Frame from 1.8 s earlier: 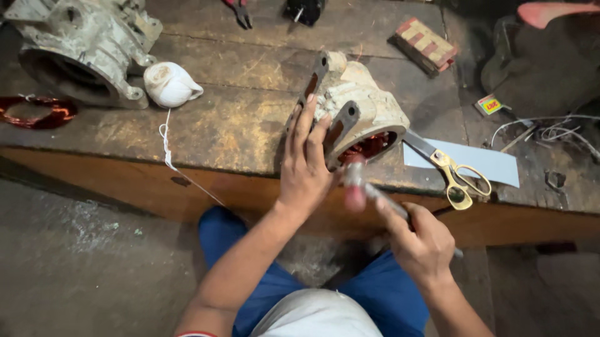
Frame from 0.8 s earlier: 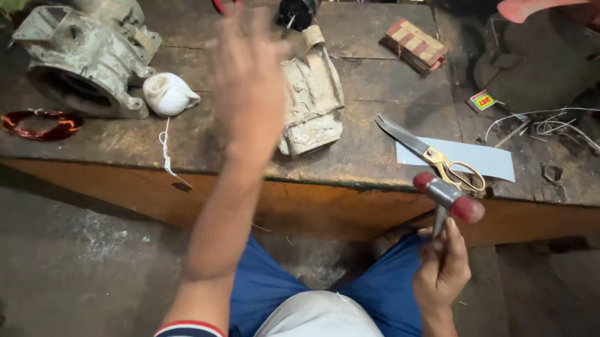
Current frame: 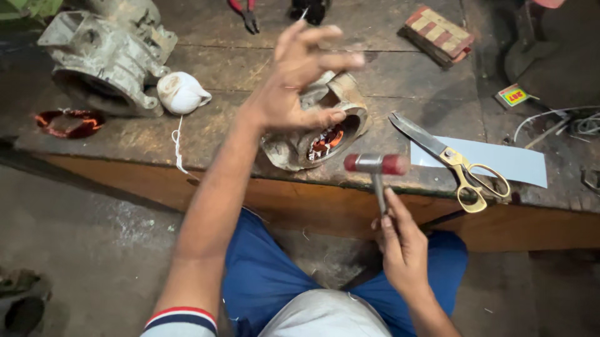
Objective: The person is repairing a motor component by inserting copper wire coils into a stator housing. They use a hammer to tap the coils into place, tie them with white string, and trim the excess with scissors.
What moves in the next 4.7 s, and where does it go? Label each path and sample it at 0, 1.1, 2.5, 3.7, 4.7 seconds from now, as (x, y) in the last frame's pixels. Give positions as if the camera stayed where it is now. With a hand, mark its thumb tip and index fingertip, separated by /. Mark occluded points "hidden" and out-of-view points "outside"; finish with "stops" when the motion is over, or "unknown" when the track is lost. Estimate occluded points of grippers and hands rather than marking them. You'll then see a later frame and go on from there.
beige stator housing with copper coils: (319, 126) (312, 111) (314, 106) (313, 112) (314, 106)
red-tipped hammer with metal handle: (380, 189) (365, 166) (338, 169) (364, 169) (445, 179)
left hand: (337, 113)/(350, 56) (281, 84)/(277, 95) (282, 81)/(276, 93) (281, 80)/(276, 85) (290, 118)/(260, 53)
right hand: (387, 222)/(392, 191) (360, 195)/(361, 167) (342, 196)/(352, 166) (384, 205)/(366, 168) (433, 223)/(453, 193)

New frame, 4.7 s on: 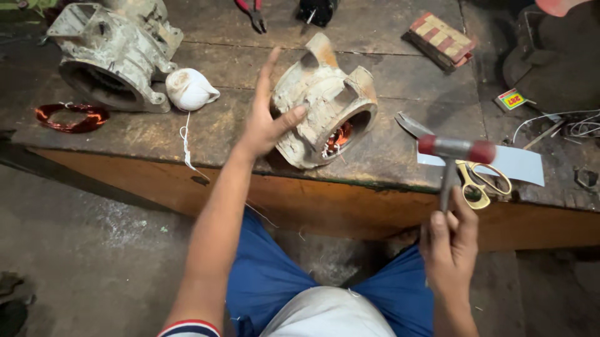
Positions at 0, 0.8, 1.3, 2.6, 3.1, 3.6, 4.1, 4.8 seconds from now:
beige stator housing with copper coils: (323, 105) (349, 116) (349, 116) (355, 108) (356, 108) (358, 109) (358, 107) (352, 115)
red-tipped hammer with metal handle: (447, 178) (471, 135) (483, 140) stops
left hand: (304, 114)/(275, 51) (321, 180)/(317, 174) (333, 216)/(323, 196) (341, 150)/(348, 138) (346, 149)/(356, 124) (353, 163)/(350, 152) (353, 152)/(355, 127) (265, 187)/(253, 189)
right hand: (436, 220)/(455, 191) (474, 153)/(469, 139) (342, 202)/(332, 171) (375, 157)/(388, 146) (376, 157)/(390, 148) (380, 160)/(393, 147) (380, 159)/(394, 148) (380, 213)/(425, 173)

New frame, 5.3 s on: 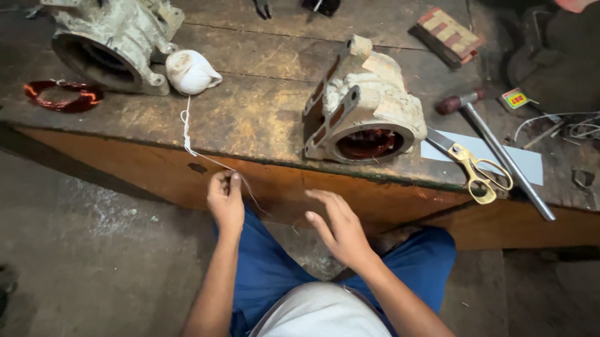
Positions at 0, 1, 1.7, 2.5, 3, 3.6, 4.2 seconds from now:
beige stator housing with copper coils: (366, 105) (366, 105) (369, 99) (368, 93) (368, 100) stops
white string trailing from a ball: (211, 160) (266, 175) (238, 169) (239, 168) (231, 197) (233, 168) (236, 163)
left hand: (235, 175)/(232, 172) (285, 221)/(280, 202) (354, 159)/(354, 154) (350, 151)/(351, 148) (344, 203)/(350, 205) (355, 169)/(357, 158) (344, 167)/(347, 157)
right hand: (310, 217)/(312, 194) (431, 295)/(430, 302) (380, 158)/(382, 151) (373, 147)/(386, 149) (342, 234)/(338, 224) (354, 191)/(347, 179) (382, 151)/(377, 143)

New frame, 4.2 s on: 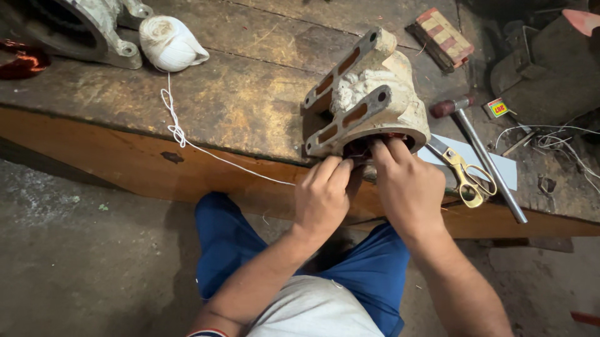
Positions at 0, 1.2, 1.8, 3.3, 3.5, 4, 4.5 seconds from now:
white string trailing from a ball: (234, 167) (236, 164) (252, 168) (262, 196) (254, 197) (259, 168) (254, 171)
left hand: (346, 173)/(350, 163) (351, 171)/(353, 159) (370, 189)/(363, 182) (365, 203)/(360, 208) (365, 210)/(359, 205) (359, 196)/(361, 187) (355, 182)/(360, 172)
right hand: (386, 160)/(381, 151) (395, 170)/(383, 146) (372, 196)/(371, 197) (360, 250)/(369, 248) (370, 210)/(370, 192) (377, 194)/(370, 177) (378, 183)/(376, 176)

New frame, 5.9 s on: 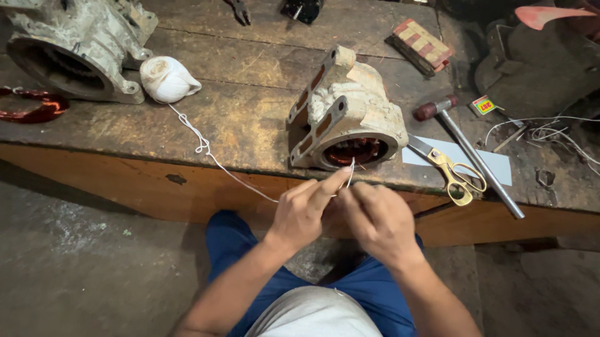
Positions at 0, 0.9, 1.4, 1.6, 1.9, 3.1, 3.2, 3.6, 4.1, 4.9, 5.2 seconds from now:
beige stator housing with copper coils: (349, 112) (349, 112) (354, 114) (360, 109) (359, 114) (359, 114) (359, 114) (359, 114) (359, 114) (346, 114) (322, 97)
gold-handled scissors: (441, 161) (441, 161) (441, 161) (441, 161) (441, 161) (357, 265) (354, 252) (355, 215) (353, 214) (479, 185) (450, 135)
white string trailing from a ball: (239, 180) (238, 180) (251, 205) (247, 187) (248, 196) (238, 184) (236, 183) (239, 188) (235, 184) (199, 166) (203, 166)
left hand: (338, 197)/(340, 176) (327, 193)/(330, 178) (368, 155)/(347, 160) (367, 151)/(355, 156) (367, 192)/(335, 182) (340, 183)/(336, 176) (342, 184)/(338, 178) (342, 180)/(347, 170) (335, 180)/(341, 173) (301, 147)/(306, 148) (292, 72)/(282, 67)
right hand: (353, 204)/(346, 189) (351, 177)/(358, 170) (398, 205)/(384, 218) (357, 207)/(359, 208) (342, 234)/(353, 233) (363, 302)/(353, 300) (371, 280)/(349, 283) (378, 241)/(354, 252) (384, 240)/(353, 251) (467, 203)/(485, 202) (453, 161)/(456, 157)

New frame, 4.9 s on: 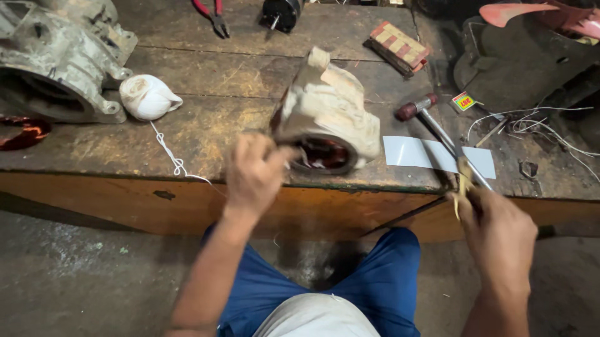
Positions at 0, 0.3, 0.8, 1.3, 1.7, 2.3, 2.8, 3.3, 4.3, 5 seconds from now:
beige stator housing with copper coils: (326, 114) (298, 99) (300, 103) (307, 115) (319, 118) (306, 115) (306, 115) (305, 114) (309, 113) (311, 113)
gold-handled scissors: (463, 176) (432, 128) (426, 118) (426, 113) (430, 120) (427, 130) stops
white string trailing from a ball: (187, 174) (189, 173) (189, 171) (188, 160) (189, 158) (214, 176) (197, 174) (191, 174) stops
left hand: (283, 150)/(288, 150) (264, 78)/(253, 74) (332, 37)/(323, 28) (345, 70)/(341, 68) (352, 81)/(350, 88) (266, 249)/(242, 243) (277, 182)/(285, 172) (291, 163)/(288, 164) (294, 156)/(289, 156) (293, 156)/(292, 152)
right hand: (454, 196)/(472, 194) (439, 154)/(442, 150) (411, 139)/(415, 134) (410, 136)/(414, 136) (417, 137)/(419, 134) (308, 196)/(285, 170) (329, 202)/(337, 183) (310, 163)/(315, 152) (320, 162)/(319, 154) (320, 160)/(320, 152)

